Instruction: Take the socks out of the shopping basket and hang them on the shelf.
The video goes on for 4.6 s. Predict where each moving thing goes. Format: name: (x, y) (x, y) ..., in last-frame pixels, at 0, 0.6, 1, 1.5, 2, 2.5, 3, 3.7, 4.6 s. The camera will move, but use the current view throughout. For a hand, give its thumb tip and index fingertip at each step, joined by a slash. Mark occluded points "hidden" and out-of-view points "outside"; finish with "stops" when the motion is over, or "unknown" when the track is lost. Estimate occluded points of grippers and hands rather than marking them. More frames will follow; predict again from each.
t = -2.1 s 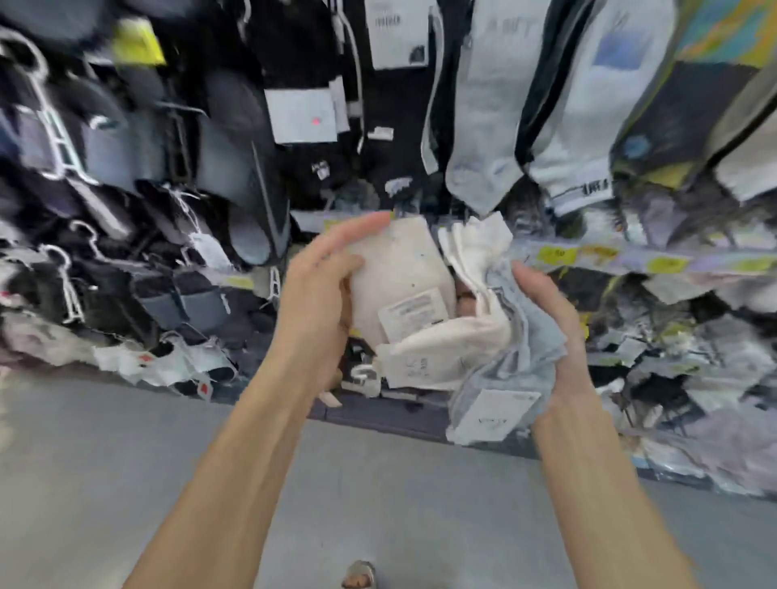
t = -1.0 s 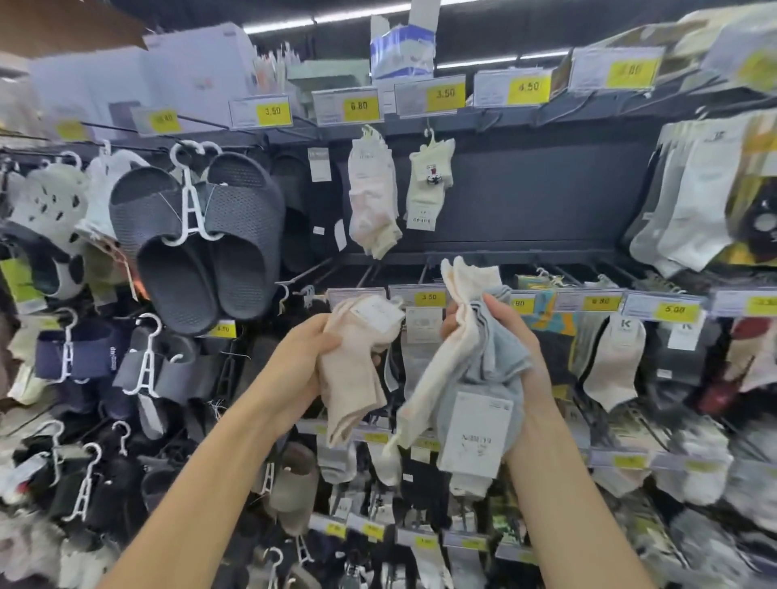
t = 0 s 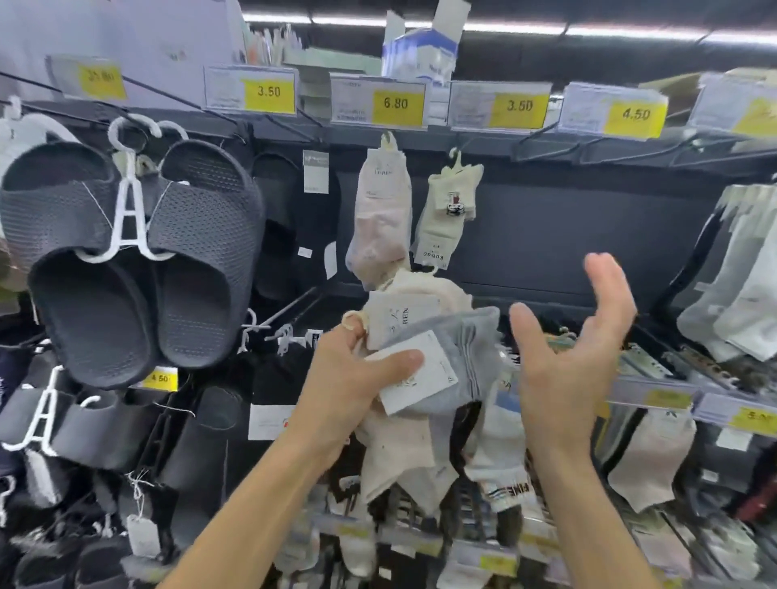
beige dotted socks: (398, 455) (342, 336) (319, 310) (325, 274) (333, 275) (334, 278) (348, 268) (373, 213) hidden
grey and cream sock bunch: (437, 346) (341, 262) (353, 255) (363, 224) (369, 214) (359, 213) (324, 230) (324, 230) hidden
left hand: (419, 359)/(406, 325) (339, 235)/(360, 244) (338, 209)/(368, 244) (320, 230)/(333, 213) (332, 236)/(332, 205) (336, 237)/(337, 212) (343, 225)/(342, 210) (393, 296)/(403, 278) outside
right hand: (519, 303)/(581, 258) (373, 286)/(381, 276) (373, 247)/(373, 208) (407, 190)/(419, 161) (389, 173)/(413, 132) (388, 166)/(400, 139) (372, 195)/(370, 177) (417, 208)/(418, 173) unknown

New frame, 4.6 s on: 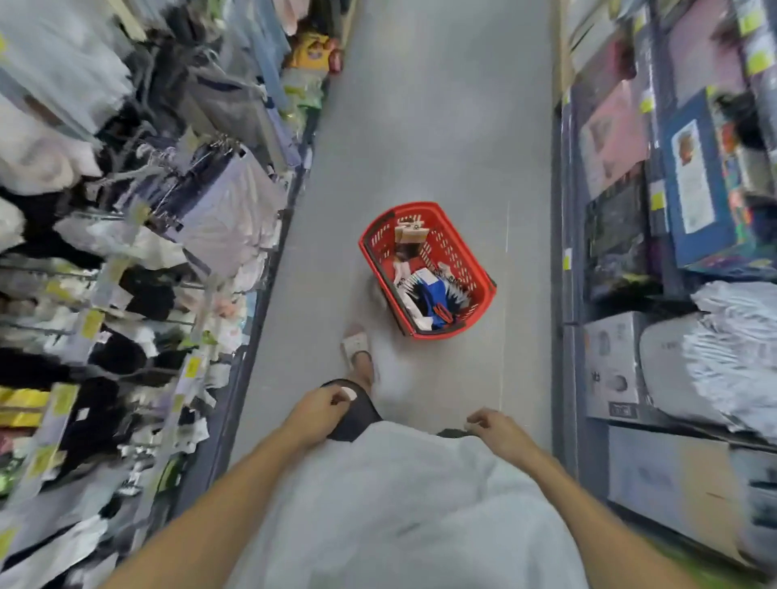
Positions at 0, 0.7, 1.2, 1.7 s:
left hand: (343, 405)/(348, 404) (412, 239)/(411, 244) (418, 242)/(413, 221) unknown
right hand: (466, 429)/(465, 432) (441, 261)/(437, 261) (444, 282)/(442, 277) unknown

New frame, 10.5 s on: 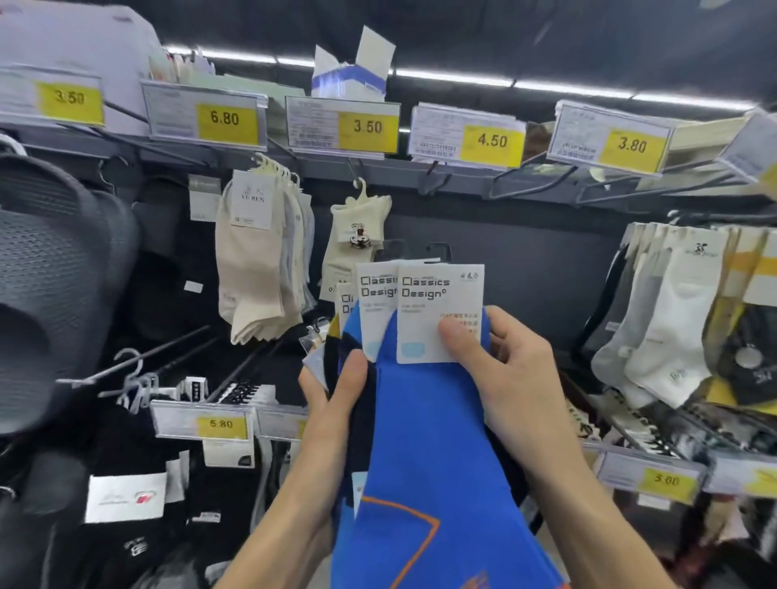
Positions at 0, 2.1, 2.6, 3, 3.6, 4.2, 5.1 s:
blue socks with orange trim: (431, 449) (456, 310) (434, 290) (404, 256) stops
blue and black sock bunch with orange and green trim: (370, 340) (353, 439) (351, 446) (382, 444) (402, 468) (400, 447) (397, 438)
black socks with yellow heel: (346, 352) (273, 370) (271, 377) (293, 380) (328, 385) (330, 363) (329, 375)
left hand: (375, 354)/(344, 345) (337, 386)/(325, 380) (346, 408)/(326, 366) (376, 402)/(324, 367) (362, 375)/(342, 362) (328, 356)/(344, 348) (389, 402)/(365, 378)
right hand: (445, 317)/(432, 319) (455, 243)/(464, 219) (435, 238)/(446, 209) (382, 308)/(392, 293) (403, 363)/(400, 316) (427, 340)/(456, 311) (415, 270)/(404, 282)

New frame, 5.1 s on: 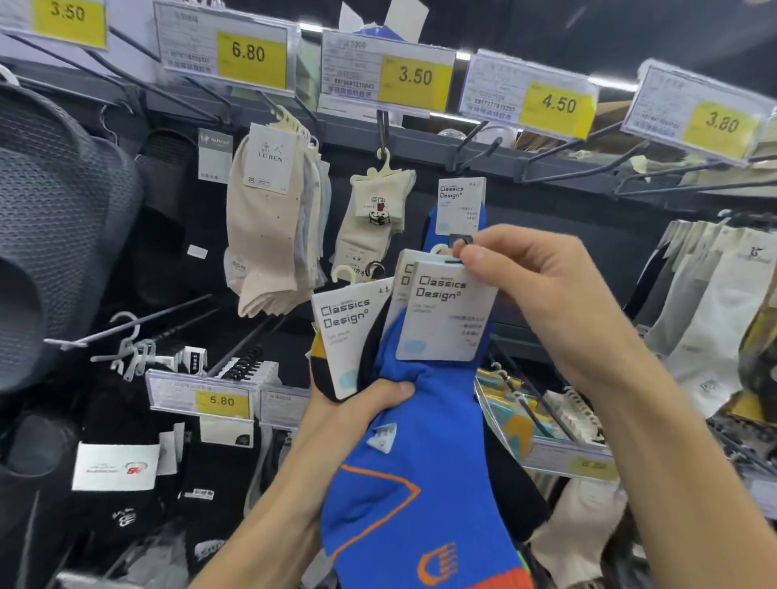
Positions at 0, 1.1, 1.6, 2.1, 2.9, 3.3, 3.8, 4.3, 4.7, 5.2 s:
blue and black sock bunch with orange and green trim: (425, 437) (399, 420) (469, 299) (446, 254) (446, 260) (517, 242) stops
black socks with yellow heel: (342, 358) (336, 336) (324, 391) (314, 434) (328, 435) (340, 449) (391, 466) (429, 479) (485, 303) (477, 262)
black and charcoal sock bunch: hidden hidden hidden (406, 447) (409, 434) (430, 463) (484, 495) (385, 348) (430, 453) (460, 456)
navy socks with grey label: hidden hidden hidden hidden hidden hidden (315, 353) (331, 405) (331, 479) (359, 472)
socks in yellow and clear packets: hidden (546, 499) (490, 467) (451, 445) (448, 431) (464, 448) (323, 314) (351, 302) (335, 294) (376, 293)
left hand: (407, 392)/(380, 364) (368, 318)/(398, 317) unknown
right hand: (458, 248)/(444, 261) (444, 236)/(445, 251) (507, 191)/(509, 184) (473, 163)/(474, 150) (478, 159)/(477, 151) (507, 161)/(502, 149) (392, 347)/(403, 303) (453, 351)/(446, 306) (506, 228)/(512, 197) (495, 215)/(516, 172)

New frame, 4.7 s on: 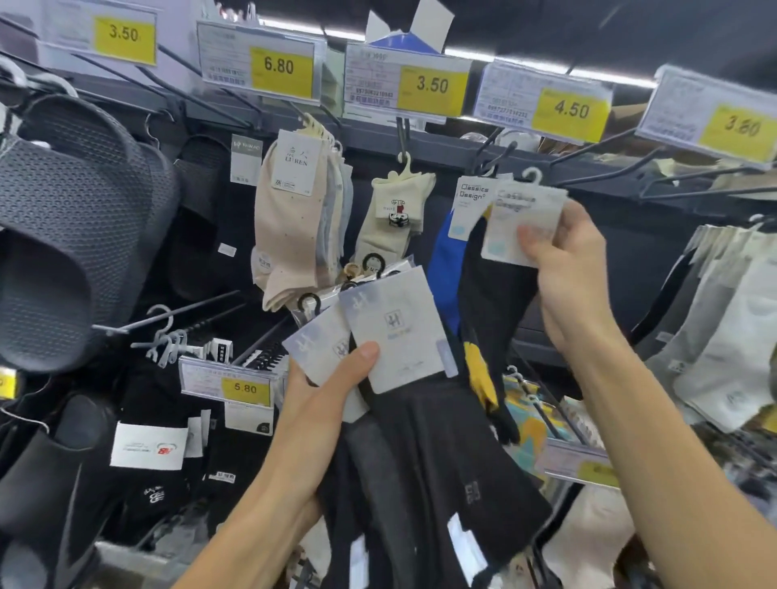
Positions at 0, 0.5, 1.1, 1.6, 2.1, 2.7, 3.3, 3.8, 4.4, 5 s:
black socks with yellow heel: (498, 304) (494, 260) stops
black and charcoal sock bunch: (437, 443) (466, 447) (690, 453) (721, 429) (622, 291) (577, 263) (607, 248) (607, 248) (607, 248) hidden
navy socks with grey label: (342, 461) (369, 457) (573, 464) (604, 439) (553, 434) (549, 434) (563, 437) (613, 440) (603, 421) (571, 265)
black socks with grey label: hidden hidden hidden hidden (589, 297) (579, 304) (585, 324) (546, 349) (547, 355) (566, 431)
socks in yellow and clear packets: (352, 289) (391, 290) (550, 295) (578, 294) (650, 449) (640, 448) (652, 448) (525, 321) (520, 315) (630, 414)
left hand: (373, 359)/(370, 324) (411, 365)/(395, 321) (590, 362)/(553, 321) (641, 355)/(579, 315) (587, 350)/(512, 309) (558, 348)/(506, 314) (569, 352)/(509, 320) (564, 337)/(531, 317) (564, 344)/(526, 317) (563, 337)/(519, 310)
right hand: (521, 231)/(528, 200) (511, 217)/(533, 175) (661, 355)/(669, 326) (715, 345)/(694, 323) (631, 233)/(635, 212) (580, 233)/(591, 199) (610, 305)/(621, 285) (608, 361)/(630, 327) (637, 345)/(653, 316) (588, 227)/(610, 185)

